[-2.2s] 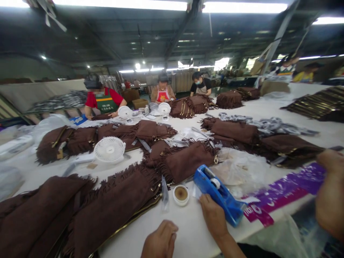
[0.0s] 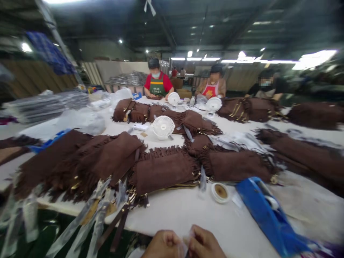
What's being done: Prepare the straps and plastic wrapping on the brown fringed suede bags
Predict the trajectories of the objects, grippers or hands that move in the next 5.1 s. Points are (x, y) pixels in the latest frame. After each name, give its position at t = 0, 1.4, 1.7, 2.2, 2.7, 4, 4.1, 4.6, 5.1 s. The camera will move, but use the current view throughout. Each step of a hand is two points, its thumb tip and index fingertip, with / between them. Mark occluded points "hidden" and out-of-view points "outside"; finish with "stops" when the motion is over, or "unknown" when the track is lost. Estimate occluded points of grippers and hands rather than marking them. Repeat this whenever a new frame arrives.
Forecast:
small clear plastic sleeve: (184, 245) (127, 222) (126, 227) (133, 232) (132, 237) (127, 222) (125, 225) (126, 232) (129, 230)
brown suede zipper pull strap: hidden (143, 215) (147, 209) (140, 205) (146, 210) (134, 211) stops
left hand: (186, 251)/(178, 252) (121, 221)/(122, 228) (120, 229)/(120, 234) (129, 236)/(128, 241) (128, 237)/(129, 243) (120, 226)/(124, 237) (118, 230)/(121, 241) (121, 230)/(124, 241) (128, 223)/(134, 228)
right hand: (191, 228)/(194, 238) (137, 206)/(141, 207) (143, 212)/(145, 210) (137, 221)/(132, 215) (148, 206)/(151, 202) (130, 205)/(136, 210) (130, 204)/(135, 209) (130, 204)/(136, 210) (130, 205)/(138, 212)

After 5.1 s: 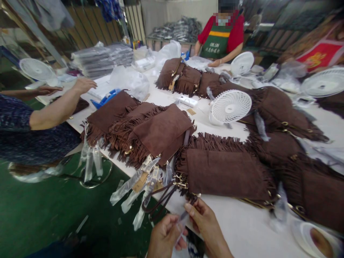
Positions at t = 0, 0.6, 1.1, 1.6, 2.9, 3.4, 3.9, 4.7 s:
small clear plastic sleeve: (181, 226) (191, 217) (197, 209) (200, 210) (203, 211) (204, 209) (202, 208) (203, 219)
brown suede zipper pull strap: (186, 211) (194, 207) (199, 205) (201, 206) (203, 208) (204, 206) (202, 206) (203, 215)
left hand: (183, 222)/(183, 222) (193, 211)/(193, 210) (195, 204)/(193, 195) (202, 200)/(201, 199) (201, 199)/(201, 195) (202, 195)/(202, 194) (202, 197)/(201, 194) (206, 201)/(206, 200)
right hand: (186, 204)/(191, 211) (205, 198)/(198, 200) (207, 200)/(199, 200) (205, 208)/(201, 209) (212, 206)/(205, 199) (210, 202)/(204, 199) (203, 202)/(201, 196) (210, 210)/(204, 204)

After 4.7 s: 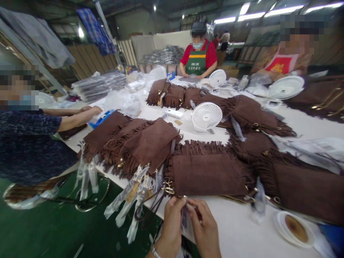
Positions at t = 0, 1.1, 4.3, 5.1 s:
small clear plastic sleeve: (185, 217) (183, 226) hidden (178, 224)
brown suede zipper pull strap: (185, 214) (183, 222) hidden (178, 221)
piece of clear tape: hidden hidden outside (255, 257)
left hand: (186, 200)/(188, 199) (186, 207)/(186, 205) unknown
right hand: (191, 208)/(188, 203) (189, 213)/(186, 212) outside unknown

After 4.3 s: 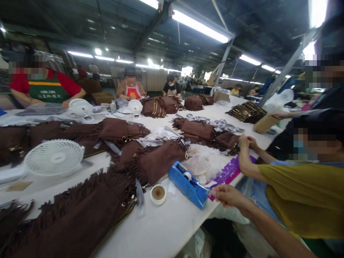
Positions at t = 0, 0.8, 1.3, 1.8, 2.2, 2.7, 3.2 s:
piece of clear tape: (208, 190) outside outside outside outside outside outside

